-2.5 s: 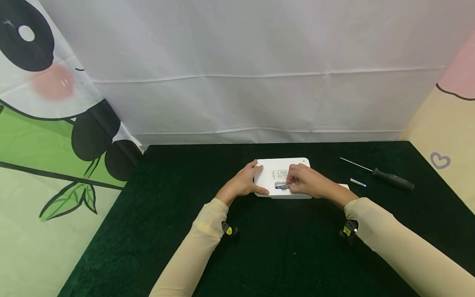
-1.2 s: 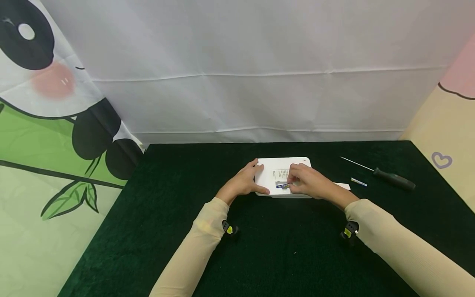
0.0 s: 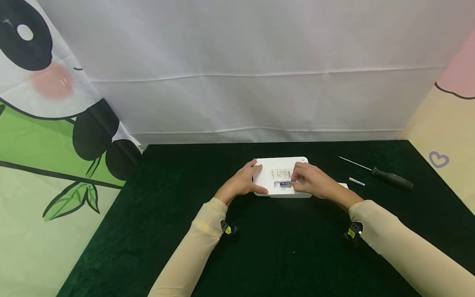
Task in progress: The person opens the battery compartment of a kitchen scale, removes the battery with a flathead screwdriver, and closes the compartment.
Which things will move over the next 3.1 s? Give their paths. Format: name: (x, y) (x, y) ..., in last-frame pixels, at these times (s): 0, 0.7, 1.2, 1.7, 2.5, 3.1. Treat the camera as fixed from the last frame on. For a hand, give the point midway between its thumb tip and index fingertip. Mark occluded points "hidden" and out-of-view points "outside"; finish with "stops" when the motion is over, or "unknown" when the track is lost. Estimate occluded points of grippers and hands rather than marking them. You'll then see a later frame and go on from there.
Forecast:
small blue and silver battery: (287, 183) (299, 177) (327, 176) (347, 179) (354, 183) hidden
right hand: (285, 183) (298, 179) (327, 178) (347, 182) (354, 186) (340, 187)

